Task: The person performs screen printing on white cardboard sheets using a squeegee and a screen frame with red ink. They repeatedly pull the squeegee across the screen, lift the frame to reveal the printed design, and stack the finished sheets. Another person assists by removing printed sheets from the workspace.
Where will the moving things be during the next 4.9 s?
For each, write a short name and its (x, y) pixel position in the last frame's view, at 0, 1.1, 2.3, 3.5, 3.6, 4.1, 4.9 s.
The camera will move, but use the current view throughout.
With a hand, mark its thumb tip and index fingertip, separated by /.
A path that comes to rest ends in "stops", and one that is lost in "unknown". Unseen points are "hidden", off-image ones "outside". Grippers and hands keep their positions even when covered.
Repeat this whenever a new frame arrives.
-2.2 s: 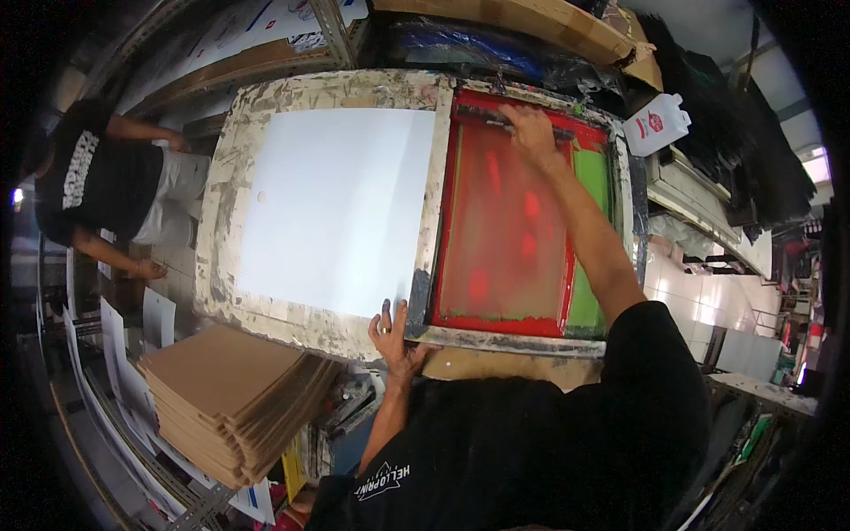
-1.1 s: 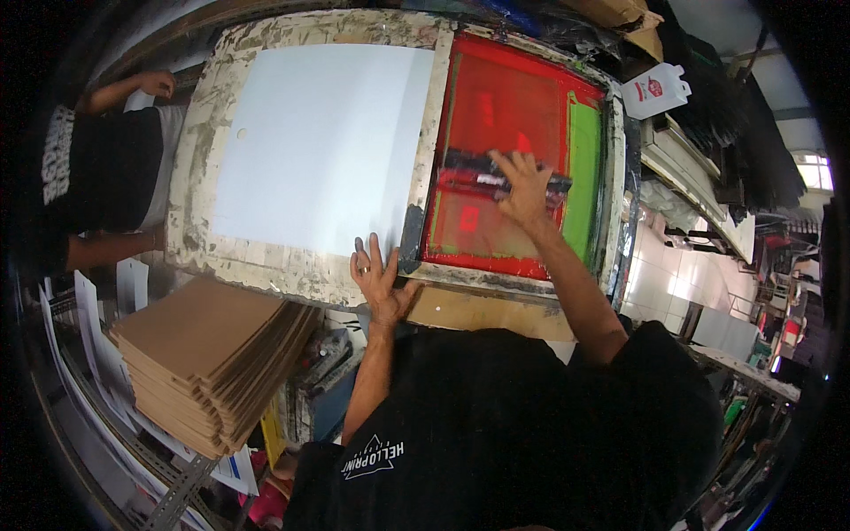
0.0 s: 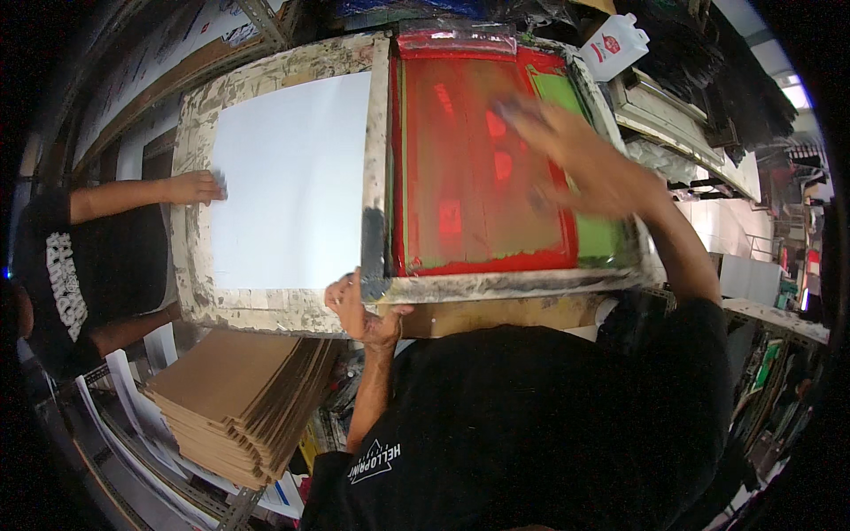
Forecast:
screen printing frame: (494, 162) (628, 79) (599, 65) (574, 73) (574, 70) (570, 71) (527, 83)
white printed cardboard sheet: hidden (267, 383) (206, 417) (385, 220) (393, 209) (399, 211) (407, 213)
left hand: (417, 304)/(357, 269) (245, 421)/(233, 428) (208, 479)/(187, 480) (388, 215)/(336, 190) (396, 207)/(347, 180) unknown
right hand: (536, 196)/(504, 111) (752, 186)/(756, 153) (721, 149)/(727, 117) (729, 148)/(747, 104) (728, 148)/(742, 96) (734, 155)/(749, 97) (690, 165)/(702, 96)

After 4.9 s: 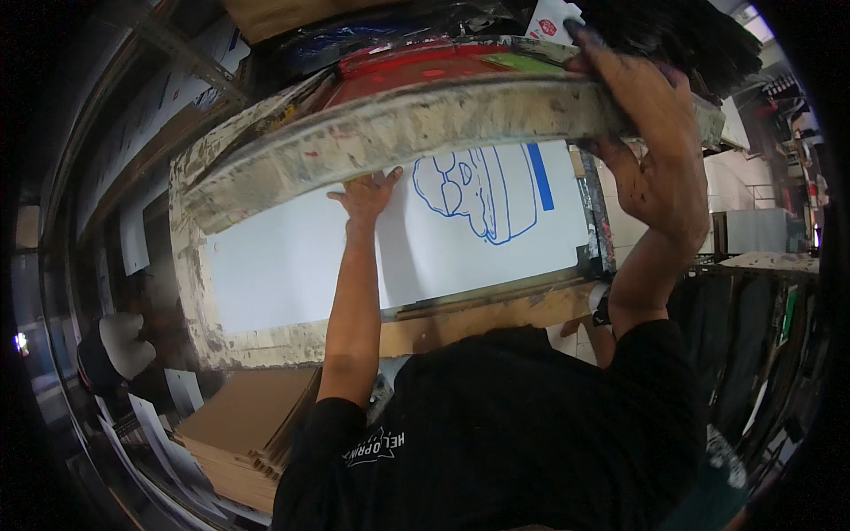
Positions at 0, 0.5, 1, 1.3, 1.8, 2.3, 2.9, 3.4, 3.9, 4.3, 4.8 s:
squeegee: (396, 54) (396, 54) (396, 54) (396, 54) (396, 54) (396, 54) (396, 54) (397, 72) (404, 128) (432, 276) (427, 226)
screen printing frame: (445, 100) (463, 179) (456, 182) (453, 182) (453, 182) (453, 184) (453, 179) (438, 174) stops
white printed cardboard sheet: (392, 239) (301, 225) (304, 226) (306, 225) (306, 225) (305, 225) (292, 227) stops
left hand: (400, 173)/(368, 153) (312, 317)/(285, 316) (334, 314)/(296, 312) (338, 316)/(297, 312) unknown
right hand: (607, 131)/(586, 54) (530, 300)/(508, 279) (516, 298)/(492, 280) (516, 302)/(491, 282) (514, 296)/(492, 280) (514, 299)/(492, 279) (520, 299)/(500, 265) (408, 73)/(390, 49) (421, 129)/(403, 117) (460, 267)/(431, 247) (450, 232)/(425, 202)

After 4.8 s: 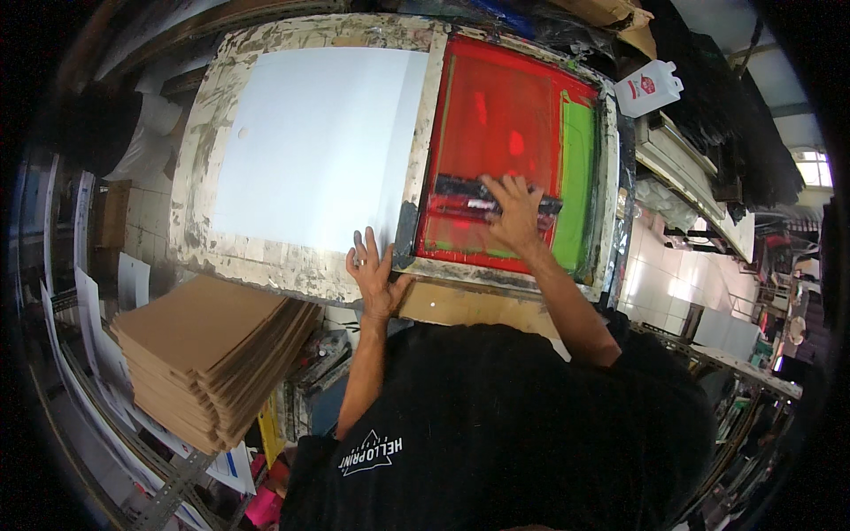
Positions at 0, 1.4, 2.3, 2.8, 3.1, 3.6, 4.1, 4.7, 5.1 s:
squeegee: (497, 198) (559, 44) hidden hidden hidden hidden hidden hidden hidden
screen printing frame: (507, 154) (575, 122) (593, 52) (615, 54) (596, 57) (582, 59) (607, 68) (623, 81) (619, 66)
white printed cardboard sheet: hidden hidden (209, 316) (197, 320) (204, 322) (206, 326) (206, 301) (203, 311) (168, 338)
left hand: (415, 270)/(392, 243) (418, 178)/(345, 122) (211, 296)/(201, 307) (179, 352)/(157, 366) (185, 348)/(161, 355) (195, 333)/(169, 330) (196, 326)/(178, 322) (194, 336)/(183, 326) (175, 371)/(161, 362)
right hand: (492, 215)/(485, 176) (651, 251)/(639, 188) (723, 152)/(728, 103) (738, 164)/(744, 119) (728, 152)/(733, 109) (726, 138)/(730, 94) (710, 158)/(721, 107) (705, 161)/(722, 105) (702, 143)/(720, 83)

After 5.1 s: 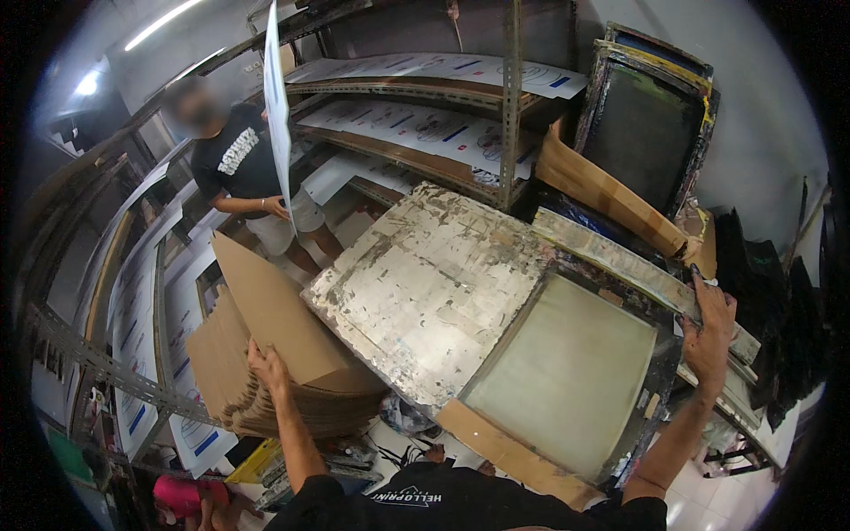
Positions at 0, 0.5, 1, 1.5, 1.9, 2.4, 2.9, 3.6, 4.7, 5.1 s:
screen printing frame: (637, 279) (634, 270) (643, 269) (642, 272) (651, 280) (641, 274) (638, 273) (636, 268) (575, 372) (568, 374)
white printed cardboard sheet: (286, 325) (259, 313) (274, 256) (380, 301) (424, 312) (432, 330) (503, 337) (521, 348) (465, 306) hidden
left hand: (268, 345)/(263, 331) (274, 363)/(260, 348) (322, 362)/(306, 339) (447, 364)/(449, 341) (544, 391)/(545, 363) (441, 323)/(427, 294) (508, 340)/(503, 309) (533, 347)/(530, 316) (420, 361)/(401, 336) unknown
right hand: (689, 324)/(699, 274) (688, 319)/(697, 271) (695, 316)/(701, 268) (696, 317)/(702, 269) (694, 328)/(702, 283) (695, 323)/(702, 276) (701, 321)/(704, 280) (696, 316)/(707, 268) (554, 462)/(559, 436) (546, 461)/(547, 440)

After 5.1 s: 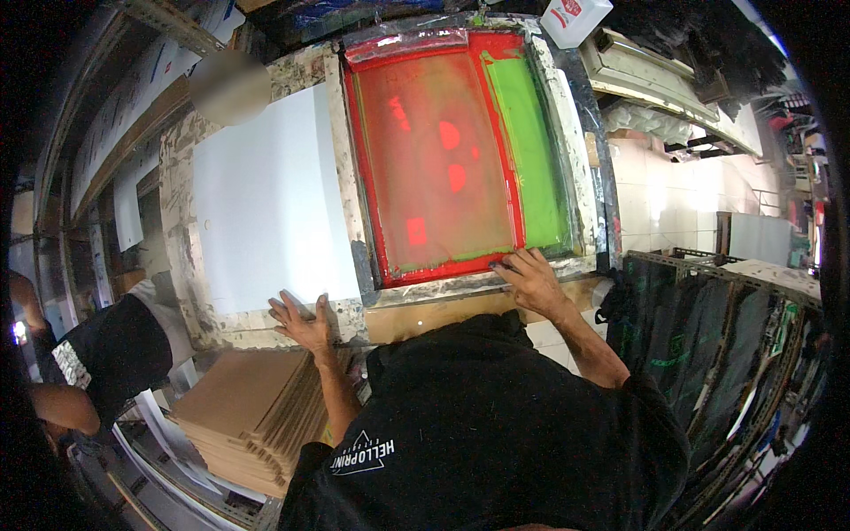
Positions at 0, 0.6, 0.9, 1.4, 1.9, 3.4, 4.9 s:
squeegee: (406, 42) (406, 42) (406, 42) (406, 42) (406, 42) (404, 35) (417, 95)
white printed cardboard sheet: hidden hidden hidden hidden (298, 199) (283, 210) (283, 210)
right hand: (516, 284)/(498, 266) (512, 287)/(496, 268) (512, 288)/(495, 269) (516, 293)/(496, 269) (514, 292)/(496, 269) (407, 42)/(392, 26) (433, 109)/(405, 72)

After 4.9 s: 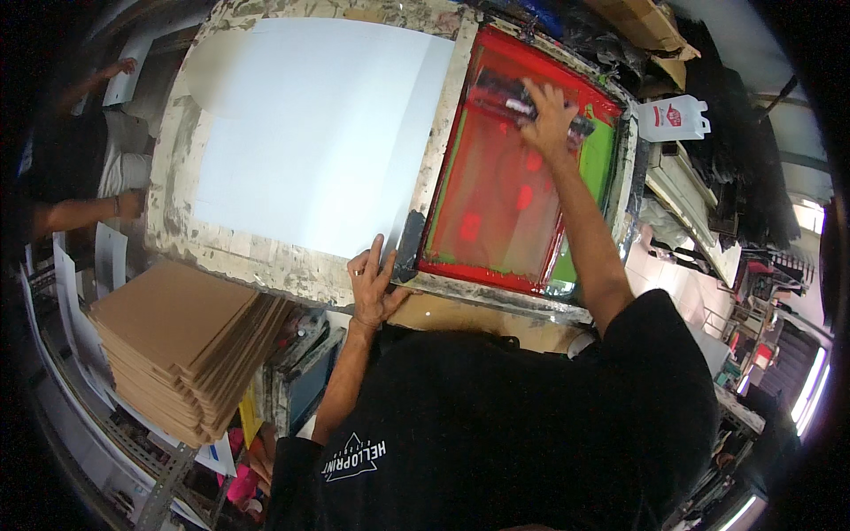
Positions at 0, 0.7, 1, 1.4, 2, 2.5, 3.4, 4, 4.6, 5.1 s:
squeegee: (529, 106) (573, 57) (573, 57) hidden hidden hidden hidden hidden hidden hidden
screen printing frame: (521, 170) (535, 180) (568, 153) (631, 77) (634, 80) (626, 72) (625, 55) (621, 66) (615, 75) (615, 72)
white printed cardboard sheet: hidden hidden hidden (195, 323) (182, 306) (179, 311) (235, 197) (376, 190) (437, 159) (445, 164)
left hand: (415, 288)/(394, 252) (423, 298)/(385, 252) (467, 242)/(383, 155) (137, 263)/(107, 281) (156, 343)/(145, 351) (161, 332)/(151, 333) (367, 245)/(351, 200) (412, 173)/(387, 122) (474, 146)/(446, 96) (481, 142)/(462, 94)
right hand: (523, 123)/(524, 79) (554, 109)/(579, 53) (636, 305)/(656, 247) (739, 244)/(769, 209) (750, 229)/(769, 192) (745, 227)/(765, 187) (748, 208)/(771, 173) (747, 221)/(780, 185) (752, 226)/(782, 187) (747, 229)/(793, 189)

